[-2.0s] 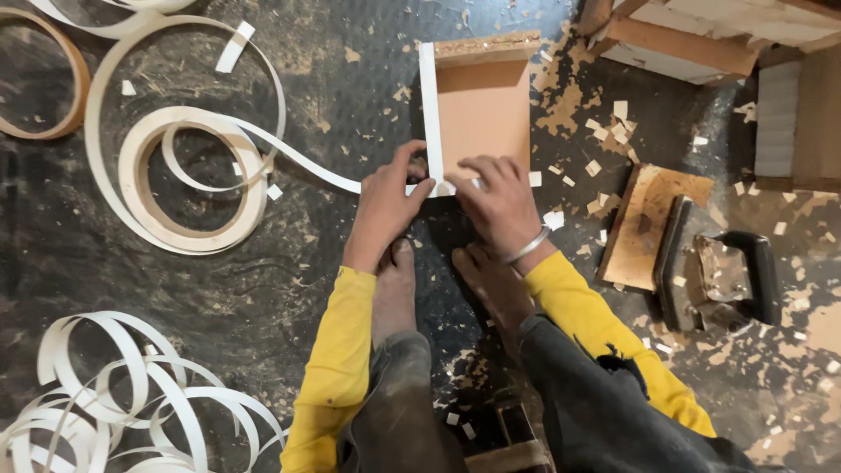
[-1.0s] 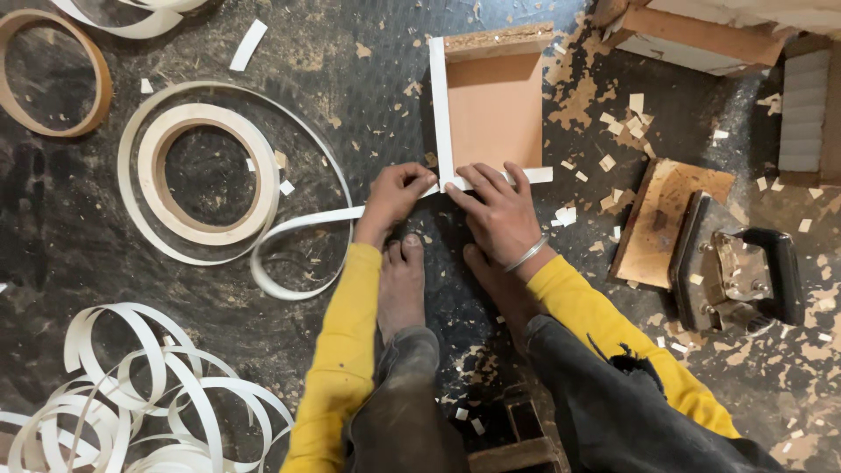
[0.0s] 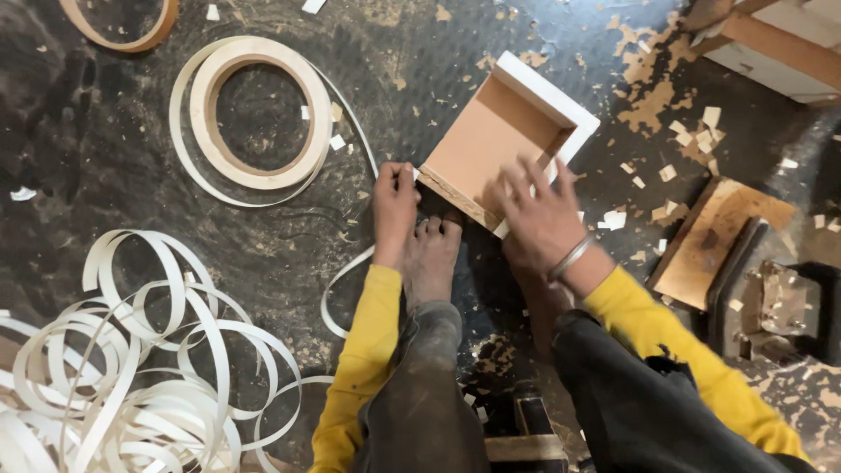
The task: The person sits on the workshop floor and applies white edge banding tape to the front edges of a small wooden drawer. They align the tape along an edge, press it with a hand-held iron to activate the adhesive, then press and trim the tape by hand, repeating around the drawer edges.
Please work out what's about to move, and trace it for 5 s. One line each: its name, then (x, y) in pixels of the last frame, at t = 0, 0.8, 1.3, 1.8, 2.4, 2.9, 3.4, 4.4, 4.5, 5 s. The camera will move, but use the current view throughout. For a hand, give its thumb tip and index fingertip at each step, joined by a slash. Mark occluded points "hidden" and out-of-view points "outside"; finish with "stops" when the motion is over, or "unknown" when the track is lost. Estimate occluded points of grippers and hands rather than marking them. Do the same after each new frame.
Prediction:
small wooden drawer with white edges: (506, 145) (540, 86) stops
clothes iron with black handle: (775, 300) (775, 300) (775, 300) (775, 300) (775, 300) (763, 294) (618, 181) (511, 164) (520, 166) (596, 199)
white edge banding tape strip unwinding from a roll: (350, 267) (433, 152) (426, 166) (426, 173) (419, 172) (420, 174) (414, 174) (390, 163) (389, 165) (377, 147)
left hand: (408, 166)/(411, 175) (554, 163)/(573, 120) (541, 180)/(542, 160) (538, 183)/(539, 165) (522, 182)/(523, 166) (524, 181)/(524, 168) (526, 183)/(524, 164) (460, 201)/(463, 158) (465, 200)/(465, 156) (477, 170)/(472, 157)
right hand: (511, 237)/(491, 182) (554, 190)/(567, 152) (582, 178)/(587, 156) (563, 181)/(561, 158) (740, 249)/(838, 220) (768, 294)/(794, 282) (608, 176)/(638, 162) (479, 161)/(508, 137) (496, 166)/(524, 145) (589, 194)/(622, 181)

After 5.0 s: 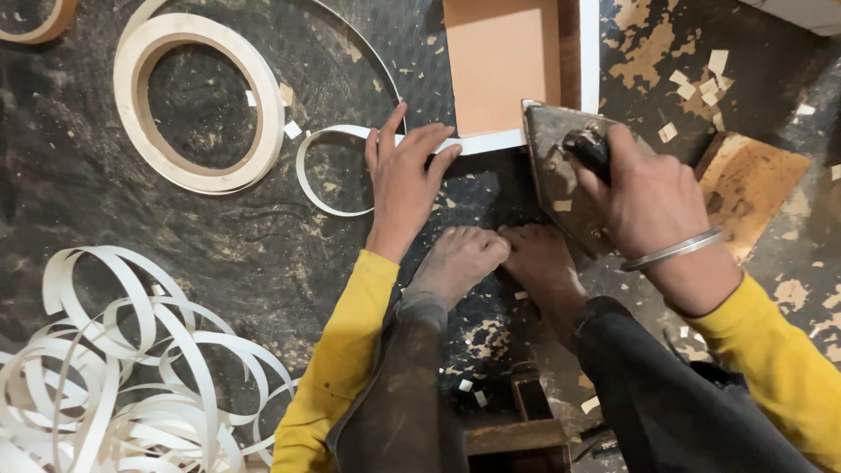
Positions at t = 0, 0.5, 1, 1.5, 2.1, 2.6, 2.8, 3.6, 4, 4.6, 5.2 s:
small wooden drawer with white edges: (518, 63) (518, 63) (518, 63) (518, 63) (518, 63) (518, 63) (518, 63) (517, 42) (514, 37) (486, 58) (484, 73)
clothes iron with black handle: (585, 173) (582, 170) (575, 158) (570, 153) (536, 167) (729, 228) (741, 236) (757, 233) stops
white edge banding tape strip unwinding from a roll: (344, 130) (370, 167) (382, 125) (386, 129) (415, 163) (429, 188) (428, 187) (397, 113) (347, 145) (301, 281) (301, 281)
left hand: (456, 147)/(449, 132) (452, 136)/(453, 131) (451, 149)/(446, 148) (454, 150)/(451, 149) (418, 163)/(416, 159) (446, 157)/(434, 159) (435, 157)/(426, 159) (472, 144)/(470, 152) (405, 135)/(403, 134) (501, 122)/(492, 87) (482, 106)/(483, 123)
right hand: (577, 167)/(611, 149) (574, 165)/(603, 141) (567, 146)/(598, 124) (562, 151)/(589, 127) (523, 185)/(541, 155) (507, 260)/(496, 242) (506, 257)/(492, 234) (491, 167)/(476, 140) (495, 168)/(477, 140) (522, 67)/(569, 15) (543, 40)/(556, 19)

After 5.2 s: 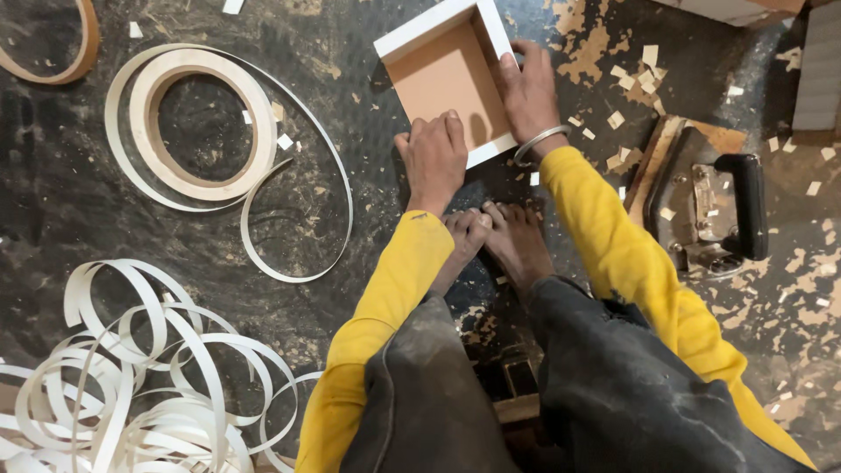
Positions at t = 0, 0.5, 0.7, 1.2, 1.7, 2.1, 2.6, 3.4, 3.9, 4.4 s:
small wooden drawer with white edges: (449, 84) (459, 80) (469, 70) (495, 79) (516, 108) (503, 116) (498, 114) (518, 95) (511, 103) (511, 119)
clothes iron with black handle: (710, 208) (710, 208) (710, 208) (710, 208) (683, 204) (601, 120) (582, 123) (702, 213) (726, 208) (726, 208)
left hand: (453, 114)/(457, 131) (457, 113)/(459, 134) (462, 97)/(460, 118) (437, 100)/(462, 105) (456, 100)/(442, 70) (455, 140)/(432, 98) (454, 141)/(428, 97) (454, 105)/(436, 53) (501, 45)/(506, 29) (487, 86)/(476, 23)
right hand: (500, 53)/(512, 35) (556, 93)/(544, 81) (519, 123)/(539, 91) (602, 101)/(635, 80) (705, 201)/(713, 202) (617, 86)/(642, 94) (592, 98)/(621, 96) (722, 202)/(755, 217) (534, 62)/(606, 5) (535, 175)/(576, 148)

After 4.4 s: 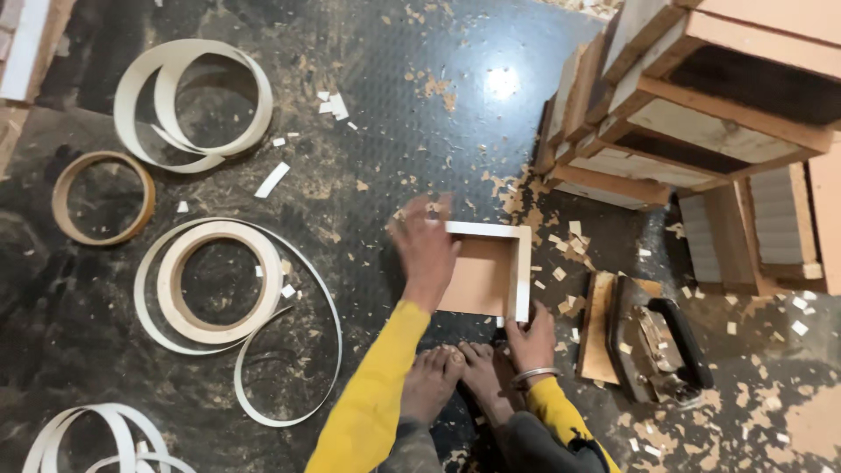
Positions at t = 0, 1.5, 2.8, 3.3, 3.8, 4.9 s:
white edge banding tape strip unwinding from a roll: (281, 422) (281, 422) (281, 422) (281, 422) (315, 424) (408, 295)
left hand: (457, 244)/(445, 202) (444, 313)/(441, 302) (357, 223)/(347, 200) (352, 308)/(334, 287) (305, 326)/(293, 322) (488, 297)/(492, 290)
right hand: (506, 314)/(538, 289) (493, 332)/(492, 316) (574, 227)/(577, 200) (526, 253)/(540, 222) (542, 293)/(551, 267) (513, 295)/(510, 275)

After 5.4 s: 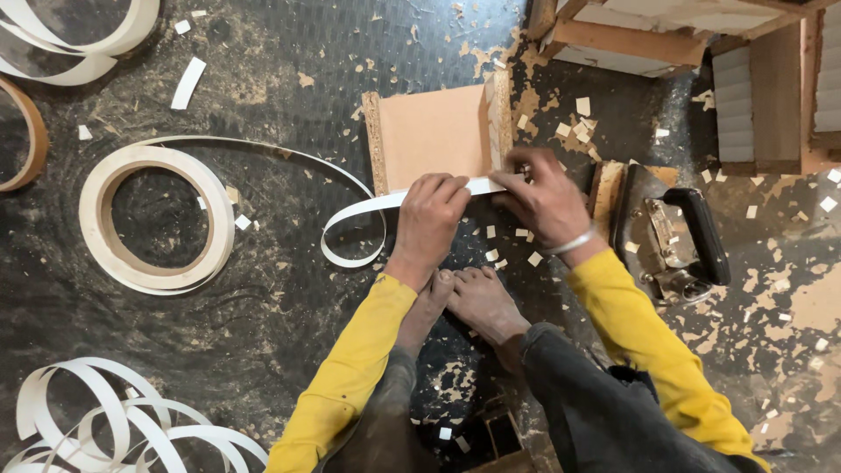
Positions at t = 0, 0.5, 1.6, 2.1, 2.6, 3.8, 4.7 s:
clothes iron with black handle: (670, 239) (644, 236) (461, 199) (408, 194) (551, 186) (641, 221) (718, 274)
white edge banding tape strip unwinding from a roll: (374, 204) (376, 203) (380, 209) (345, 218) (355, 217) (352, 218) (330, 220)
left hand: (460, 204)/(464, 191) (468, 201)/(470, 193) (392, 218)/(386, 211) (351, 227)/(343, 215) (343, 230)/(334, 223) (336, 232)/(332, 219) (420, 130)/(402, 105)
right hand: (503, 199)/(507, 167) (640, 211)/(671, 208) (452, 194)/(482, 177) (362, 202)/(389, 181) (539, 174)/(571, 160) (626, 217)/(644, 194) (430, 204)/(431, 190)

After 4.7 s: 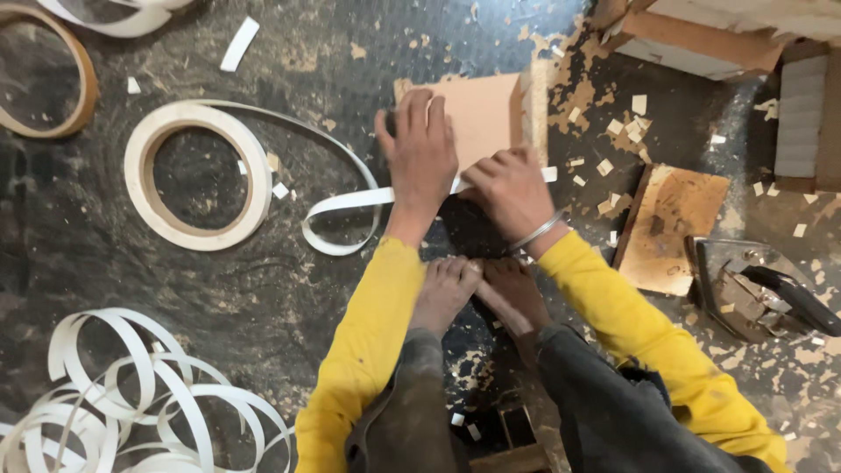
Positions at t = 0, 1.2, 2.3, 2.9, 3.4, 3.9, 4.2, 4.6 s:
small wooden drawer with raw chipboard edges: (476, 126) (465, 127) (480, 124) (485, 133) (461, 132) (469, 166) (480, 169) (479, 165)
clothes iron with black handle: (756, 292) (756, 292) (756, 292) (756, 292) (756, 287) (548, 205) (540, 123) (553, 181)
white edge banding tape strip unwinding from a roll: (361, 198) (340, 184) (334, 204) (314, 233) (318, 269) stops
left hand: (465, 115)/(450, 87) (317, 113)/(354, 88) (419, 183)/(413, 182) (379, 188)/(374, 180) (452, 202)/(449, 185) (495, 253)/(489, 231) (500, 241)/(494, 227) (503, 243)/(494, 228)
right hand: (466, 192)/(468, 178) (573, 93)/(553, 65) (447, 206)/(433, 189) (481, 236)/(465, 209) (499, 283)/(486, 262) (562, 194)/(589, 176) (544, 78)/(581, 67) (559, 156)/(595, 153)

